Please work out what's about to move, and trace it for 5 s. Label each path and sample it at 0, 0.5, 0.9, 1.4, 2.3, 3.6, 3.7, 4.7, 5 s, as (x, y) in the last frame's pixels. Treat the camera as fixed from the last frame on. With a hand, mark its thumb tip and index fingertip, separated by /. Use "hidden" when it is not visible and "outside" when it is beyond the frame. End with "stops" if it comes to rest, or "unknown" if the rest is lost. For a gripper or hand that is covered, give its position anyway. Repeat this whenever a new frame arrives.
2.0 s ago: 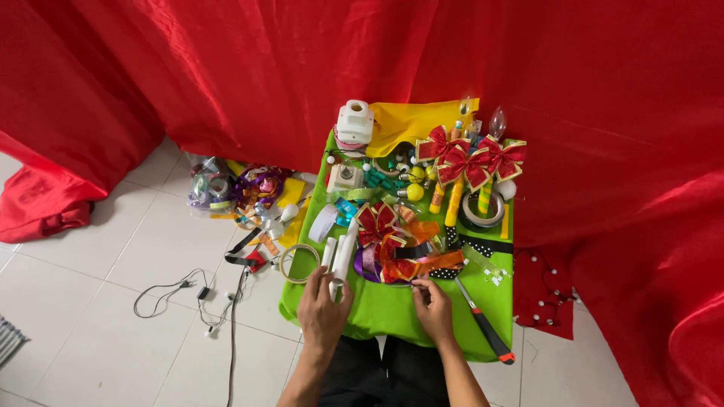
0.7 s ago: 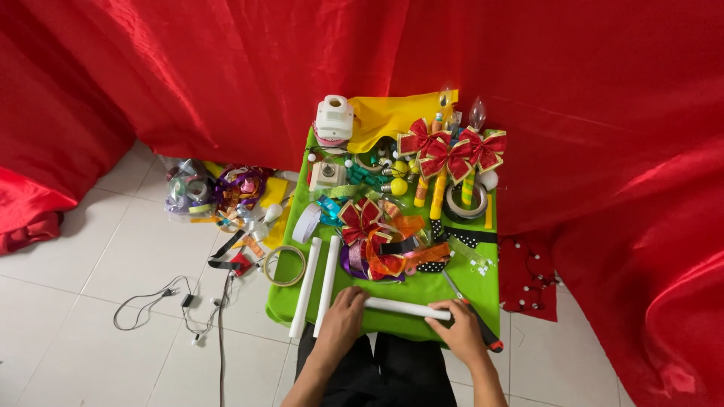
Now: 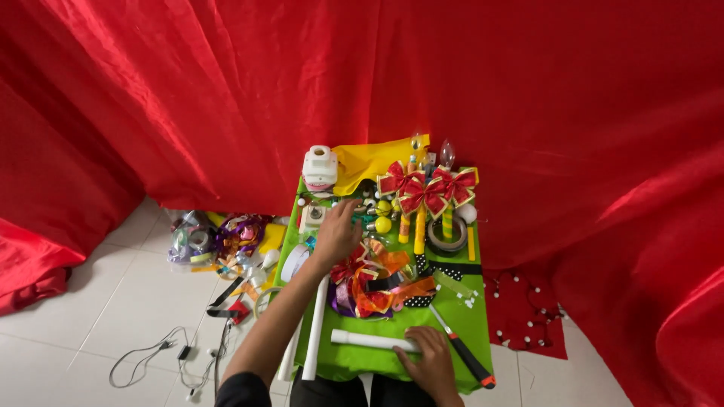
yellow fabric strip: (373, 159) (373, 159) (374, 159) (375, 155) (386, 248) (364, 382) (357, 376) (346, 399) (355, 388)
left hand: (357, 226)/(361, 202) (363, 192)/(361, 170) (366, 182)/(364, 173) (360, 171)/(356, 155) (360, 275)/(368, 253) (327, 372)/(314, 332) (323, 370)/(306, 332) (324, 388)/(330, 376) (330, 393)/(337, 376)
right hand: (396, 349)/(405, 339) (395, 346)/(405, 341) (395, 346)/(404, 342) (396, 344)/(404, 341) (416, 345)/(421, 326) outside/(393, 397) outside/(396, 406) outside outside/(407, 391)

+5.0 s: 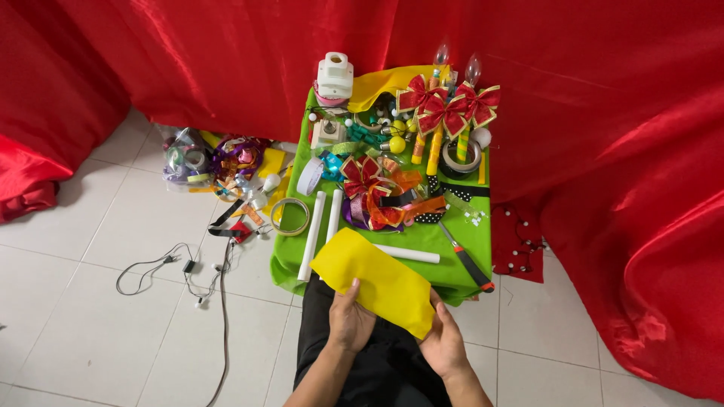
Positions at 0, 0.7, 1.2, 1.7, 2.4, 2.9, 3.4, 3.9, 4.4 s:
white tube: (397, 252) (397, 252) (397, 252) (397, 252) (390, 244) (412, 263) (396, 247) (395, 243) (395, 241)
yellow fabric strip: (376, 280) (393, 277) (402, 258) (406, 269) (397, 273) (396, 256) stops
left hand: (354, 282)/(360, 268) (337, 279)/(336, 264) (332, 260)/(346, 244) (383, 259)/(390, 249) (394, 244)/(398, 237) (411, 267)/(425, 254) (396, 249)/(406, 243) stops
right hand: (440, 308)/(421, 286) (457, 296)/(465, 271) (461, 288)/(456, 282) (455, 298)/(450, 295) (450, 298)/(446, 295) (446, 284)/(438, 265) (454, 278)/(443, 274) (423, 285)/(416, 283) (416, 253)/(413, 233)

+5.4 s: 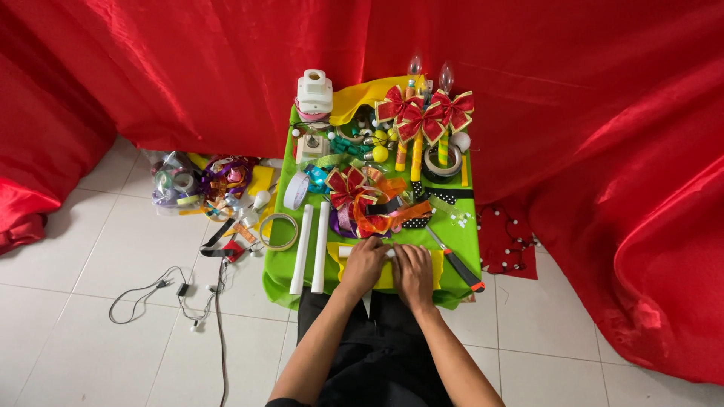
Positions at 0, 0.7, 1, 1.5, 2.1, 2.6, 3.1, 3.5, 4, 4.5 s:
white tube: (386, 252) (386, 256) (385, 258) (385, 257) (386, 255) (430, 221) (441, 217) stops
left hand: (388, 257)/(390, 248) (382, 258)/(387, 256) (380, 259)/(387, 256) (379, 258)/(386, 255) (376, 257)/(382, 250) (374, 261)/(380, 243) (379, 316)/(383, 314) (330, 313)/(335, 306) (284, 256)/(269, 237) (300, 208)/(280, 190)
right hand: (391, 255)/(393, 244) (391, 261)/(393, 252) (391, 261)/(394, 253) (392, 262)/(394, 253) (394, 261)/(394, 251) (443, 237)/(443, 228) (453, 231)/(456, 221) (451, 231)/(453, 220) (447, 257)/(450, 247) (466, 279)/(468, 267)

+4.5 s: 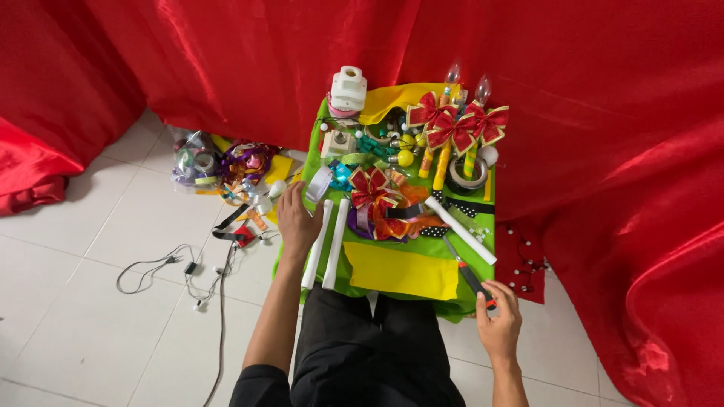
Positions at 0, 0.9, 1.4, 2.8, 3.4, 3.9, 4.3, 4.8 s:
black and orange utility knife: (468, 272) (468, 273) (467, 273) (479, 295) (431, 314) (425, 310) (423, 312) (420, 315)
small piece of white tape: hidden hidden hidden (375, 290) (401, 313) (399, 317) stops
left hand: (321, 204)/(304, 184) (327, 184)/(325, 180) (327, 183)/(325, 179) (375, 294)/(372, 288) (401, 321)/(399, 305) (399, 325)/(398, 308) (403, 338)/(401, 306) (404, 336)/(404, 316)
right hand: (480, 297)/(484, 285) (473, 299)/(476, 288) (472, 300)/(474, 288) (474, 302)/(482, 288) (410, 324)/(411, 313) stops

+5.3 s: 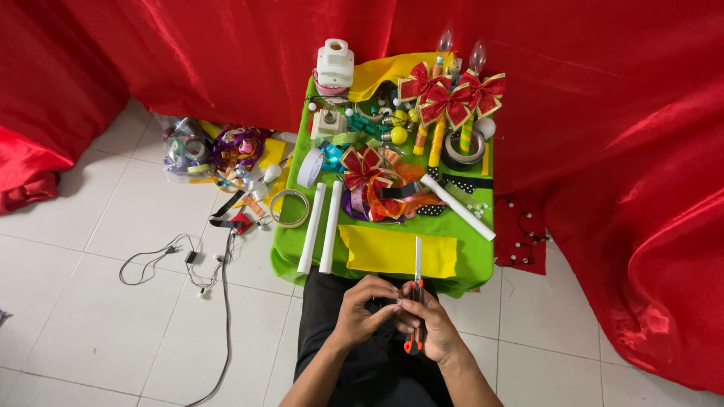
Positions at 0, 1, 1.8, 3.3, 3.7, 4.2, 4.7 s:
black and orange utility knife: (416, 294) (411, 295) (411, 303) (410, 305) (444, 270) (473, 248) (469, 249)
small piece of white tape: (399, 302) (405, 303) (368, 278) (373, 280) (383, 289) (387, 264) (400, 282)
left hand: (398, 310)/(397, 298) (402, 308)/(399, 302) (368, 283)/(367, 275) (378, 289)/(375, 289) (383, 294)/(382, 292) (351, 276)/(385, 267) (372, 285)/(397, 285)
right hand: (405, 303)/(405, 294) (414, 302)/(398, 288) (404, 314)/(403, 293) (401, 313)/(401, 293) (432, 273)/(439, 254) (468, 253)/(475, 243) (414, 287)/(413, 279)

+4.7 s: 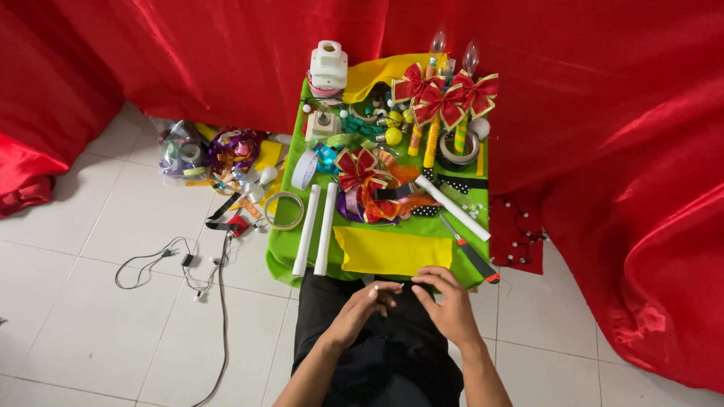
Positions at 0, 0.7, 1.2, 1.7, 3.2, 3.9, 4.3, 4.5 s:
small piece of white tape: (402, 285) (399, 296) (413, 254) (412, 243) (396, 247) stops
left hand: (373, 288)/(398, 288) (372, 295)/(395, 299) (400, 290)/(395, 265) (395, 266)/(385, 244) (396, 270)/(389, 252) stops
right hand: (415, 290)/(414, 282) (400, 300)/(402, 298) (421, 261)/(416, 255) (418, 249)/(413, 244) (414, 238)/(399, 245) stops

